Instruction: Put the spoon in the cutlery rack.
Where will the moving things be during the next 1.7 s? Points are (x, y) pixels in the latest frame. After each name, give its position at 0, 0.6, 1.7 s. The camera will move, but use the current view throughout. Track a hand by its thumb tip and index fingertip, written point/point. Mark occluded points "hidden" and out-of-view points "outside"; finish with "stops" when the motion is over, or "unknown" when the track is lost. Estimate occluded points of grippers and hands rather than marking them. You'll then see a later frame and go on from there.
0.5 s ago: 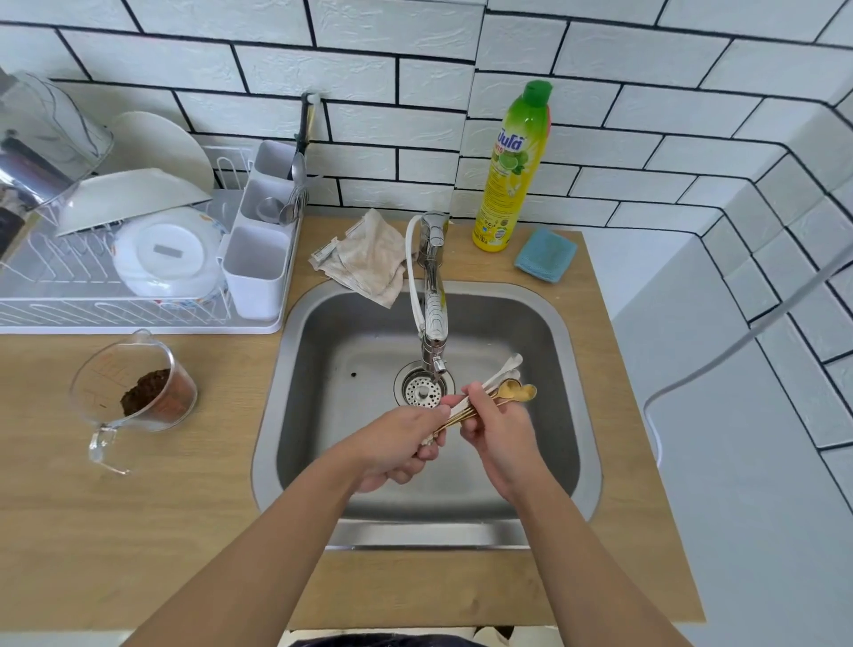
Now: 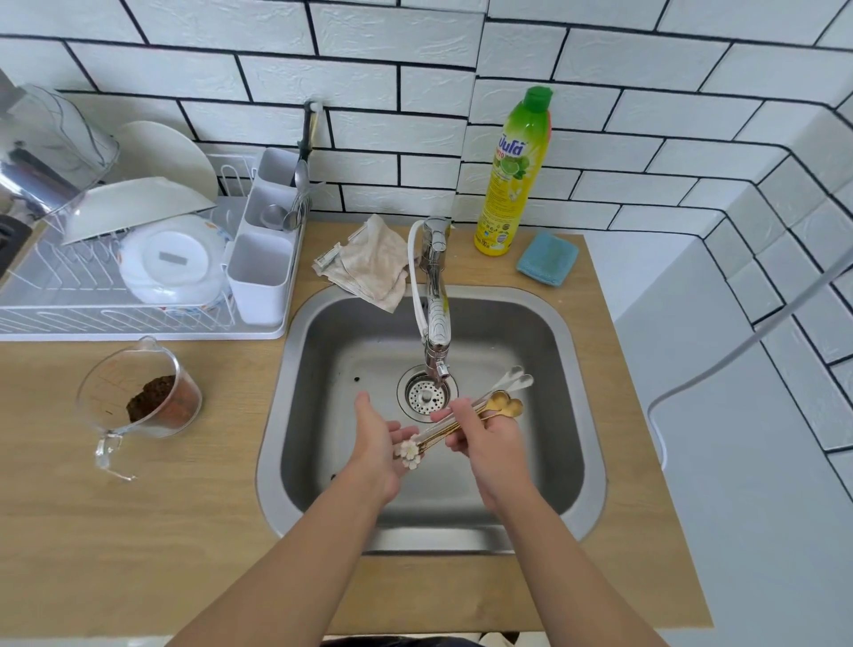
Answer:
bunch of gold and silver spoons: (464, 418) (468, 298) (296, 246)
left hand: (371, 391)/(408, 425) (224, 310)/(265, 306) (206, 216)/(236, 218)
right hand: (454, 400)/(436, 413) (452, 271)/(437, 280) (261, 273)/(278, 253)

